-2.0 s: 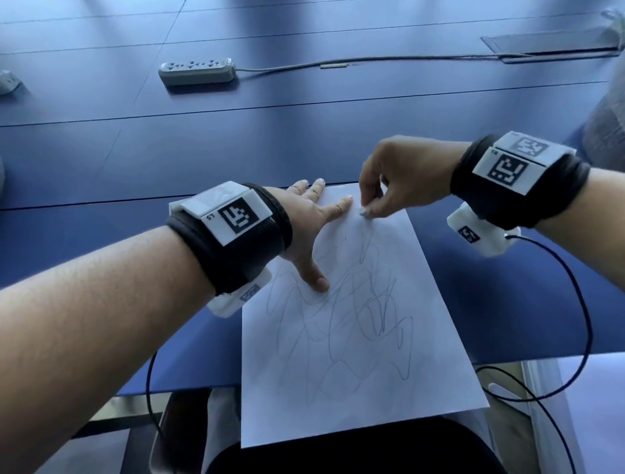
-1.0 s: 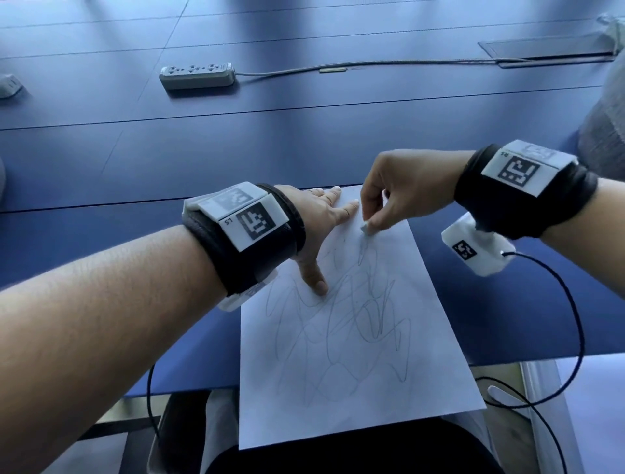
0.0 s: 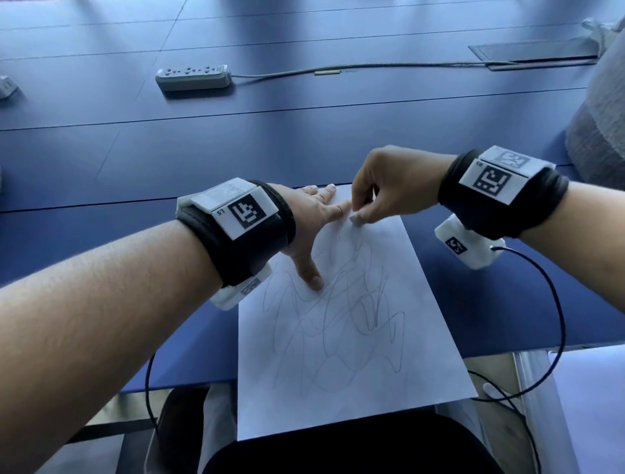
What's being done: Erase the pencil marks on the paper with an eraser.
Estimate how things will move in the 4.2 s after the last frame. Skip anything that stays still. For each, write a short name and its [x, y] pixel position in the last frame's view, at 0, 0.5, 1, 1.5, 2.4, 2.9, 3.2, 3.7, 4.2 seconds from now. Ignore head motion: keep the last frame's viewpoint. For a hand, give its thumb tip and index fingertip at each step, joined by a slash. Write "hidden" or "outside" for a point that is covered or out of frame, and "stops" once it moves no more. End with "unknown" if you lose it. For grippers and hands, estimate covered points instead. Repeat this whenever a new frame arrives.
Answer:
small white eraser: [355, 220] [362, 179] stops
left hand: [319, 290]/[348, 198] [340, 266]/[331, 235] [411, 318]/[380, 224] [307, 315]/[244, 231] [328, 292]/[249, 282] [326, 286]/[251, 238] [316, 327]/[275, 236] [337, 267]/[280, 218] [306, 264]/[231, 208]
right hand: [352, 221]/[361, 221] [365, 180]/[370, 187] [361, 183]/[368, 186] stops

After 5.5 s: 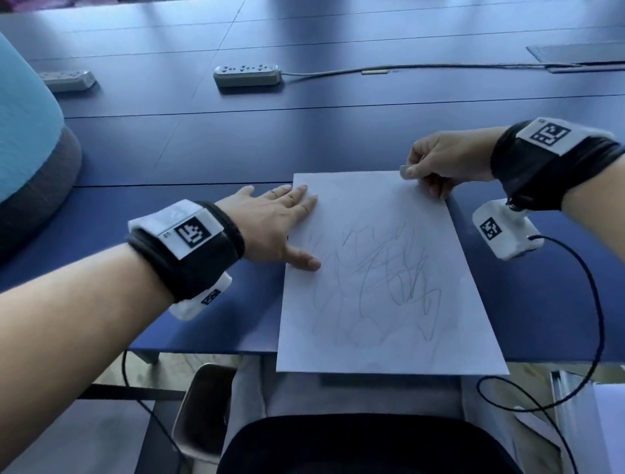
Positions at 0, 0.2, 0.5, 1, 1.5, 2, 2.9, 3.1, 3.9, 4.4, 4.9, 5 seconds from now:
small white eraser: [405, 172] [363, 184] [313, 221] [319, 219] [322, 236] [334, 211] [329, 219] [333, 212] [350, 232] [357, 221] [354, 209] [357, 225]
white paper sheet with pencil scribbles: [377, 266] [383, 253] stops
left hand: [324, 264]/[314, 193] [327, 252]/[320, 185] [330, 250]/[322, 197] [328, 259]/[319, 183] [329, 266]/[323, 191] [328, 266]/[324, 184] [329, 268]/[328, 193] [329, 268]/[328, 189] stops
right hand: [401, 174]/[413, 176] [359, 184]/[370, 184] [315, 220]/[321, 223] [314, 221]/[321, 218] [318, 236]/[328, 233] [331, 213]/[337, 211] [327, 220]/[333, 218] [328, 215]/[336, 210] [343, 232]/[356, 226] [352, 222]/[365, 217] [347, 213]/[358, 208] [351, 225]/[364, 220]

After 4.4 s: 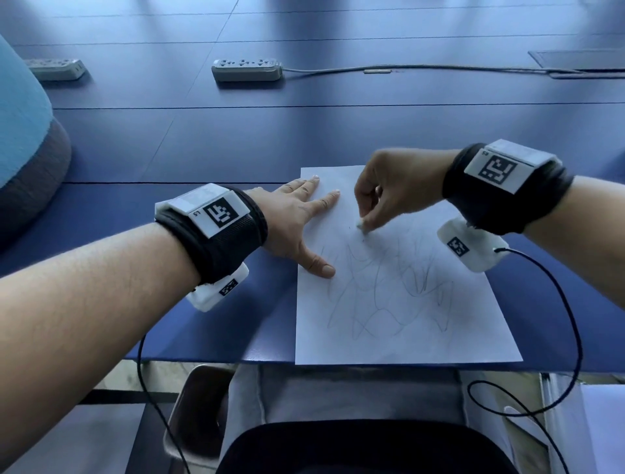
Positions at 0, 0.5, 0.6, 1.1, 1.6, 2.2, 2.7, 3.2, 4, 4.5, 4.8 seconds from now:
small white eraser: [362, 226] [360, 213] [362, 230] [367, 213] [359, 233] [373, 216] [380, 217] [377, 238] [386, 219] [399, 215] [389, 237]
left hand: [334, 274]/[334, 188] [334, 275]/[334, 188] [334, 275]/[334, 188] [336, 274]/[334, 189] [334, 276]/[335, 189] [367, 268]/[356, 202] [365, 271]/[376, 195] [362, 272]/[371, 195] [363, 271]/[374, 191] [369, 268]/[374, 196] [396, 266]/[381, 195]
right hand: [358, 227]/[371, 222] [352, 216]/[363, 212] [356, 229]/[369, 225] [360, 214]/[374, 209] [353, 231]/[366, 229] [368, 218]/[375, 218] [373, 219]/[381, 218] [373, 237]/[382, 236] [384, 222]/[394, 220] [395, 219]/[407, 219] [390, 236]/[399, 236]

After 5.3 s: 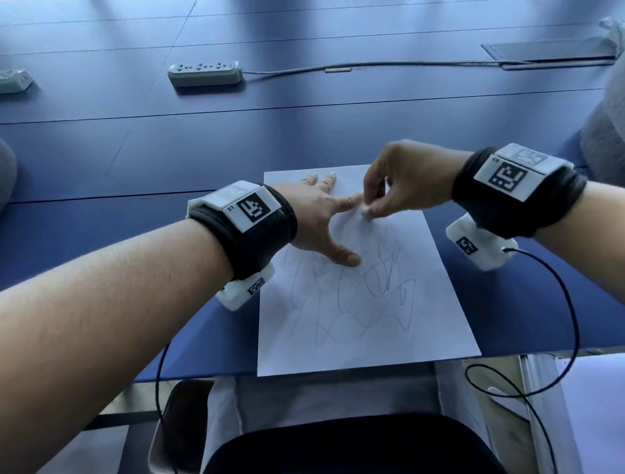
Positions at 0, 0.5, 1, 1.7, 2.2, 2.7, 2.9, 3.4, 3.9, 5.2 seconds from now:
small white eraser: [367, 214] [371, 211] [366, 234] [373, 208] [383, 231] [387, 216] [384, 205] [368, 219] [353, 201] [296, 268]
left hand: [361, 261]/[362, 190] [360, 265]/[367, 192] [359, 265]/[365, 192] [359, 266]/[370, 191] [358, 266]/[368, 189] [359, 268]/[370, 189] [359, 268]/[370, 190] [358, 268]/[360, 187] [285, 280]/[291, 194] [287, 296]/[294, 196]
right hand: [360, 214]/[370, 214] [365, 212]/[376, 211] [361, 234]/[372, 231] [369, 211]/[381, 209] [376, 230]/[389, 225] [380, 218]/[392, 213] [377, 208]/[389, 204] [366, 222]/[377, 224] [349, 204]/[358, 204] [291, 265]/[301, 259]

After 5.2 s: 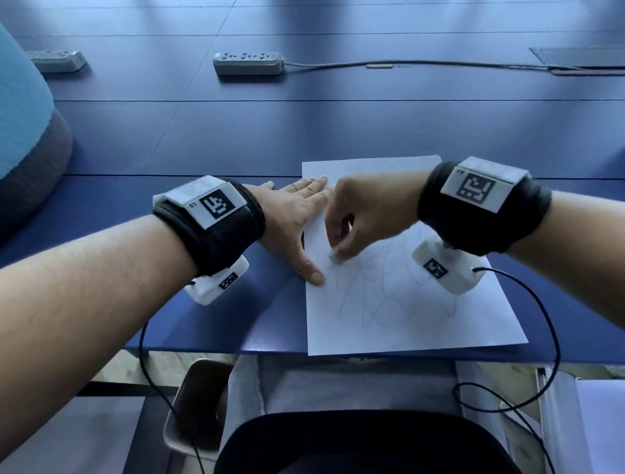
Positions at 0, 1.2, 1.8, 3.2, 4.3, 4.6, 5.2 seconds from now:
small white eraser: [335, 257] [355, 244] [343, 240] [378, 249] [438, 178] stops
left hand: [324, 284]/[332, 188] [322, 285]/[341, 188] [324, 286]/[341, 194] [323, 286]/[344, 187] [319, 277]/[337, 195] [466, 305]/[456, 213] [429, 288]/[364, 222]
right hand: [330, 253]/[340, 249] [349, 240]/[360, 236] [337, 240]/[346, 235] [372, 247]/[387, 242] [435, 181]/[444, 188] stops

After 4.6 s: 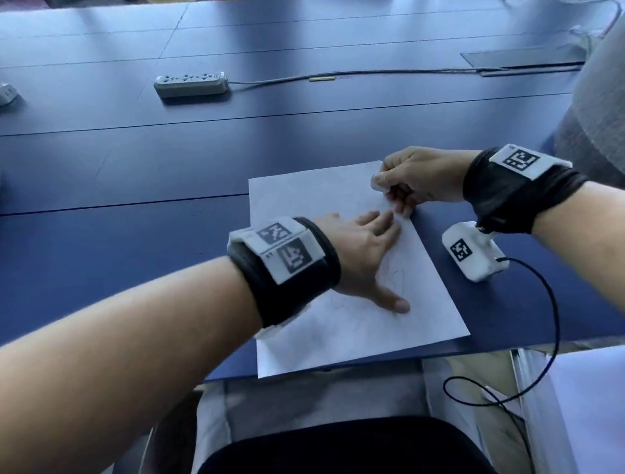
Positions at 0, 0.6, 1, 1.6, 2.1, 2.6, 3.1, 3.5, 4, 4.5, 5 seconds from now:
small white eraser: [377, 183] [377, 183] [376, 183] [374, 185] [374, 185] [374, 185] [374, 186] [375, 186] [373, 187] [326, 243] [331, 242]
left hand: [411, 306]/[398, 216] [376, 293]/[315, 233] [335, 324]/[280, 231] [318, 308]/[260, 228] [342, 276]/[282, 202] [343, 265]/[280, 229] [326, 297]/[270, 228] [325, 302]/[273, 221] [320, 262]/[264, 208] [327, 297]/[330, 209] [327, 295]/[328, 207]
right hand: [375, 182]/[385, 189] [375, 183]/[384, 189] [374, 183]/[384, 190] [372, 185]/[381, 191] [373, 186]/[380, 191] [371, 186]/[379, 192] [372, 187]/[381, 192] [372, 187]/[382, 191] [368, 186]/[380, 191] [325, 239]/[343, 239] [326, 240]/[338, 238]

